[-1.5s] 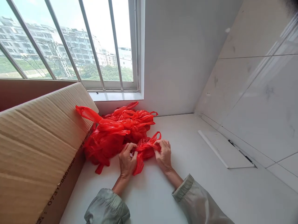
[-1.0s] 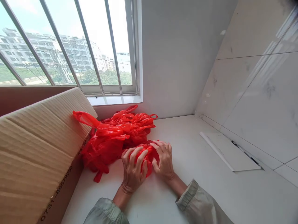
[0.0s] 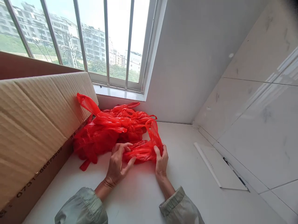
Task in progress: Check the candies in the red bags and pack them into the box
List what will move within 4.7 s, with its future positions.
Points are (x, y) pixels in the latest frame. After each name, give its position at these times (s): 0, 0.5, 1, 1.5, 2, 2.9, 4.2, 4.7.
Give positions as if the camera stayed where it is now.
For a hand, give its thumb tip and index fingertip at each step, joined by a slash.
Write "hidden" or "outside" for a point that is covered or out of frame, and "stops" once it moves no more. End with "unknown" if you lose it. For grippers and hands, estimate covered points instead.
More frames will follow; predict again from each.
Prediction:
red plastic bag of candies: (143, 151) (146, 154) (136, 153) (141, 154) (141, 155) (144, 155) (142, 153) (143, 151)
left hand: (131, 154)/(130, 148) (134, 156)/(134, 164) (134, 159)/(134, 166) (138, 159)/(141, 157) (131, 158)/(131, 163) (132, 158)/(134, 141) (132, 159)/(138, 152) (131, 160)/(139, 146)
right hand: (157, 147)/(157, 147) (167, 149)/(168, 145) (146, 151)/(142, 150) (144, 170)/(145, 157) (149, 169)/(151, 154) (152, 161)/(150, 152) (155, 150)/(151, 151) (141, 161)/(139, 153)

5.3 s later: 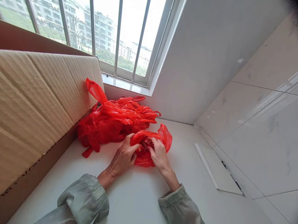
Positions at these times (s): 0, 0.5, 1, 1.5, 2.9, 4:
white notepad: (217, 170) (217, 170) (217, 170) (211, 170) (192, 172) (193, 173)
black and clear pen: (232, 177) (232, 177) (232, 177) (232, 177) (224, 185) (219, 186)
left hand: (131, 151)/(141, 147) (140, 147)/(138, 145) (141, 149)/(146, 145) (154, 164)/(160, 157) outside/(193, 205) outside/(194, 206)
right hand: (150, 146)/(145, 140) (151, 143)/(146, 142) (188, 145)/(186, 140) (205, 186)/(192, 176) (206, 172)/(204, 171) (197, 179)/(200, 187)

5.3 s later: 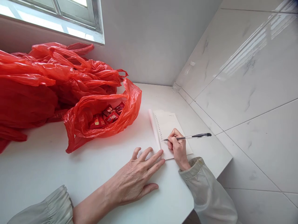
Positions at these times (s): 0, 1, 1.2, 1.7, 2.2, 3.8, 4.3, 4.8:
red plastic bag of candies: (104, 116) (104, 116) (104, 116) (104, 116) (104, 116) (108, 135) (103, 144) (107, 145)
white notepad: (168, 132) (168, 132) (168, 134) (182, 123) (188, 123) (192, 130) stops
black and clear pen: (188, 138) (197, 144) stops
left hand: (160, 186)/(166, 162) (153, 182)/(158, 173) (154, 181)/(158, 174) (153, 179)/(155, 176) (154, 186)/(151, 182) (53, 177)/(80, 121) (58, 192)/(80, 133) (63, 191)/(83, 130)
right hand: (169, 137)/(172, 141) (168, 127)/(161, 116) (163, 141)/(170, 127) (178, 133)/(183, 124) (189, 130)/(194, 122) (144, 112)/(142, 111) (109, 132)/(104, 139) (125, 136)/(119, 143)

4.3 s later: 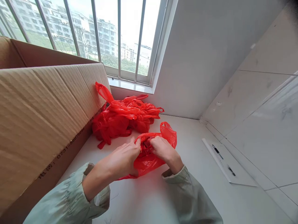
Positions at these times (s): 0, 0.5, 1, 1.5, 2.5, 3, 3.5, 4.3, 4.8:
red plastic bag of candies: (149, 154) (152, 156) (154, 154) (154, 153) (155, 153) (155, 153) (154, 151) (149, 143) (148, 149)
left hand: (132, 173)/(141, 143) (134, 174)/(143, 142) (140, 166)/(146, 142) (140, 164)/(146, 138) (141, 164)/(148, 138) (143, 161)/(148, 135) (141, 153)/(148, 139) (125, 106)/(120, 101) (143, 126)/(142, 115)
right hand: (154, 147)/(150, 151) (165, 153)/(161, 157) (160, 146)/(157, 151) (154, 143)/(152, 144) unknown

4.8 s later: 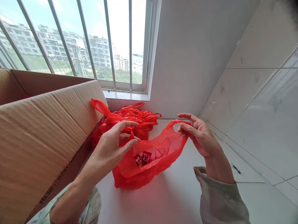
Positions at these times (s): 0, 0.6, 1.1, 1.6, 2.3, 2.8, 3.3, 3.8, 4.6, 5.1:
red plastic bag of candies: (147, 160) (156, 159) (157, 160) (155, 155) (154, 182) (148, 170) (148, 181) (145, 173) (147, 170) (154, 146)
left hand: (139, 138)/(138, 126) (121, 122)/(112, 111) (146, 137)/(137, 120) (134, 121)/(141, 127) unknown
right hand: (182, 122)/(180, 117) (205, 115)/(208, 107) (206, 116)/(207, 108) (206, 114)/(204, 110) (149, 156)/(136, 159) (157, 138)/(155, 139) (155, 158)/(152, 164) (152, 136)/(143, 137) (159, 139)/(153, 144) (177, 127)/(175, 129)

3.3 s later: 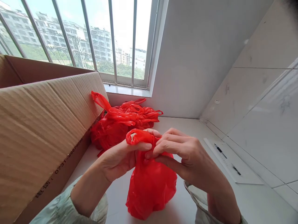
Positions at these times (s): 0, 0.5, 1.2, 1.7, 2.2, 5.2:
red plastic bag of candies: (150, 180) (145, 172) (149, 168) (155, 143) (151, 151) outside
left hand: (157, 150)/(156, 141) (146, 150)/(144, 153) (146, 132)/(147, 143) (130, 138)/(125, 150) (127, 147)/(124, 153) unknown
right hand: (158, 157)/(155, 163) (156, 134)/(145, 134) (162, 136)/(155, 142) (179, 126)/(177, 128) (175, 132)/(174, 137) (108, 92)/(100, 92)

